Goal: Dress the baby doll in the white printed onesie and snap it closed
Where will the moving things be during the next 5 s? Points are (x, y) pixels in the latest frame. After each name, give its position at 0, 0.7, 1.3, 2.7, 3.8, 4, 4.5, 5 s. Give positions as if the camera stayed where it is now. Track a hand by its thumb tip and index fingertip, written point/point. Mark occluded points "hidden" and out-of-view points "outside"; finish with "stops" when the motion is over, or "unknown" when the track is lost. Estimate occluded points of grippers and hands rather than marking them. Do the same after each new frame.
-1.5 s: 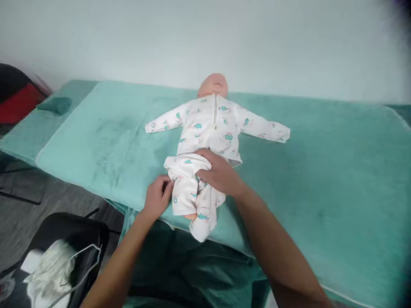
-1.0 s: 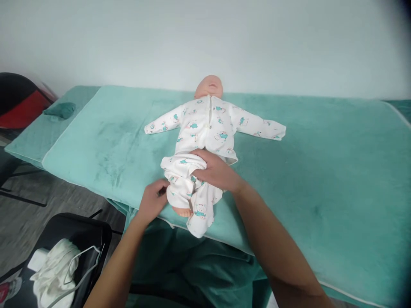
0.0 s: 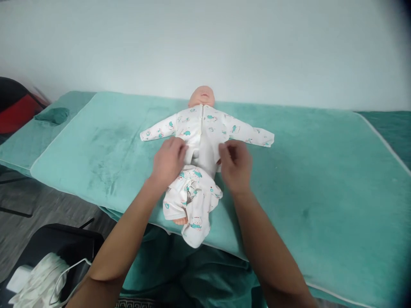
baby doll: (199, 147) (199, 147) (199, 147) (199, 147) (200, 141) stops
white printed baby pants: (192, 199) (186, 203) (186, 199) (196, 170) stops
left hand: (184, 147)/(184, 151) (167, 185)/(172, 176) (168, 169)/(168, 169) (183, 122)/(180, 124) (177, 148)/(182, 139) (178, 147)/(181, 140) (183, 140)/(179, 138) (181, 136)/(178, 133)
right hand: (222, 145)/(222, 148) (215, 189)/(213, 187) (220, 181)/(226, 184) (219, 128)/(221, 131) (217, 143)/(218, 138) (220, 140)/(219, 136) (216, 138)/(217, 135) (219, 135)/(220, 134)

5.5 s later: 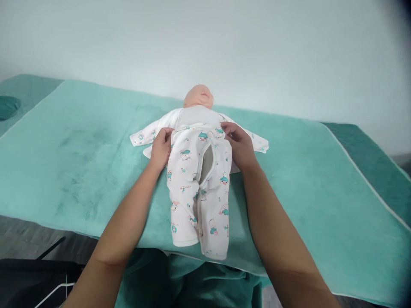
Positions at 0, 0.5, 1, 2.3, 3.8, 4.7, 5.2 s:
white printed baby pants: (200, 186) (199, 182) (200, 177) stops
left hand: (175, 135)/(175, 134) (174, 132)/(178, 131) (176, 118)/(174, 120) (177, 148)/(183, 142) (176, 141)/(174, 138) (191, 243)/(191, 223) (178, 236)/(173, 227)
right hand: (221, 135)/(225, 137) (218, 123)/(221, 126) (212, 116)/(218, 119) (216, 147)/(212, 141) (216, 141)/(221, 138) (213, 248)/(217, 226) (197, 240)/(206, 231)

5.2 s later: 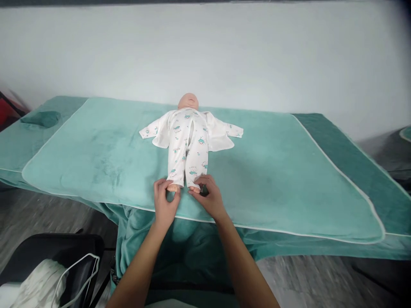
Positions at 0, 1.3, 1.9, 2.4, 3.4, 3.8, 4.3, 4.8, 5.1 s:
left hand: (177, 189)/(173, 182) (174, 193)/(177, 188) (169, 196)/(173, 195) (170, 154)/(173, 150) (170, 150)/(170, 153) (175, 153)/(178, 151) (175, 153)/(177, 149) (174, 152)/(175, 154) (174, 152)/(174, 155)
right hand: (189, 190)/(195, 184) (204, 189)/(206, 191) (200, 191)/(205, 194) (209, 193)/(205, 193) (204, 156)/(197, 153) (204, 154)/(200, 152) (207, 154)/(199, 153) (202, 158)/(196, 154) (203, 157)/(196, 154)

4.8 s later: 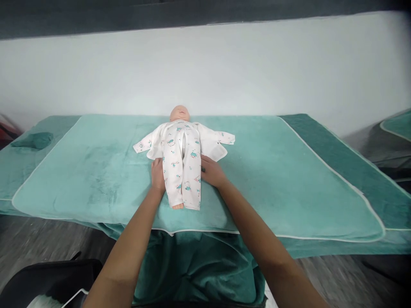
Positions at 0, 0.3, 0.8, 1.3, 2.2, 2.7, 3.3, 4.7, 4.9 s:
left hand: (170, 165)/(171, 167) (169, 164)/(170, 168) (171, 165)/(171, 157) (170, 164)/(171, 161) unknown
right hand: (197, 168)/(191, 164) (198, 167)/(192, 165) (199, 166)/(194, 166) (198, 168)/(193, 167) (223, 154)/(227, 150) (218, 148)/(222, 140) (176, 137)/(174, 135) (165, 133)/(154, 132) (161, 134)/(155, 136)

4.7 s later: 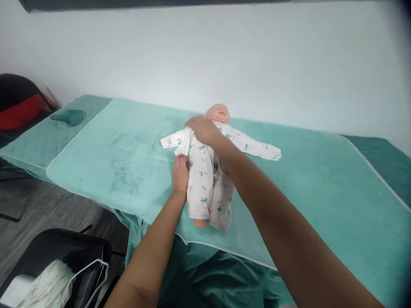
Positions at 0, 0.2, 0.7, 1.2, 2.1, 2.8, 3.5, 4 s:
baby doll: (211, 152) (212, 153) (213, 158) (216, 161) stops
white printed snap-front baby top: (212, 147) (213, 148) (216, 148) (223, 145) (221, 152) (220, 148) stops
left hand: (186, 163)/(189, 159) (188, 165)/(190, 159) (184, 163)/(182, 159) (219, 163)/(214, 146) (220, 118)/(223, 121) (226, 115)/(226, 117) (227, 115)/(224, 116) (225, 116)/(221, 112)
right hand: (199, 130)/(186, 127) (195, 131)/(186, 132) (199, 131)/(193, 133) (232, 126)/(231, 127) (231, 123)/(232, 129) (228, 118)/(225, 119) (222, 124)/(222, 121) (220, 123)/(224, 118)

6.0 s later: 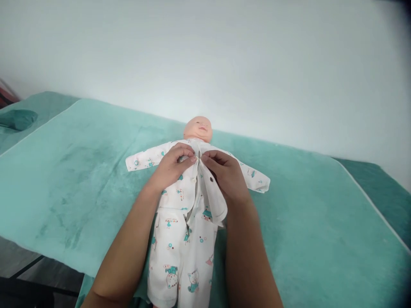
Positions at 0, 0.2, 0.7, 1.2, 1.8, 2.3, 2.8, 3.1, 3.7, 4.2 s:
left hand: (196, 158)/(195, 161) (196, 158)/(196, 163) (198, 158)/(196, 166) (197, 158)/(196, 165) (197, 161)/(198, 164) (193, 162)/(198, 164) (193, 164)/(198, 167) (194, 163)/(199, 166) (182, 160)/(192, 164) (198, 184)/(196, 184)
right hand: (204, 157)/(202, 161) (203, 158)/(203, 160) (203, 161)/(203, 161) (198, 164)/(200, 159) (195, 168)/(199, 158) (194, 170)/(195, 150) (193, 170)/(192, 149) (193, 170)/(194, 148) (187, 182)/(204, 187) (201, 183)/(204, 186)

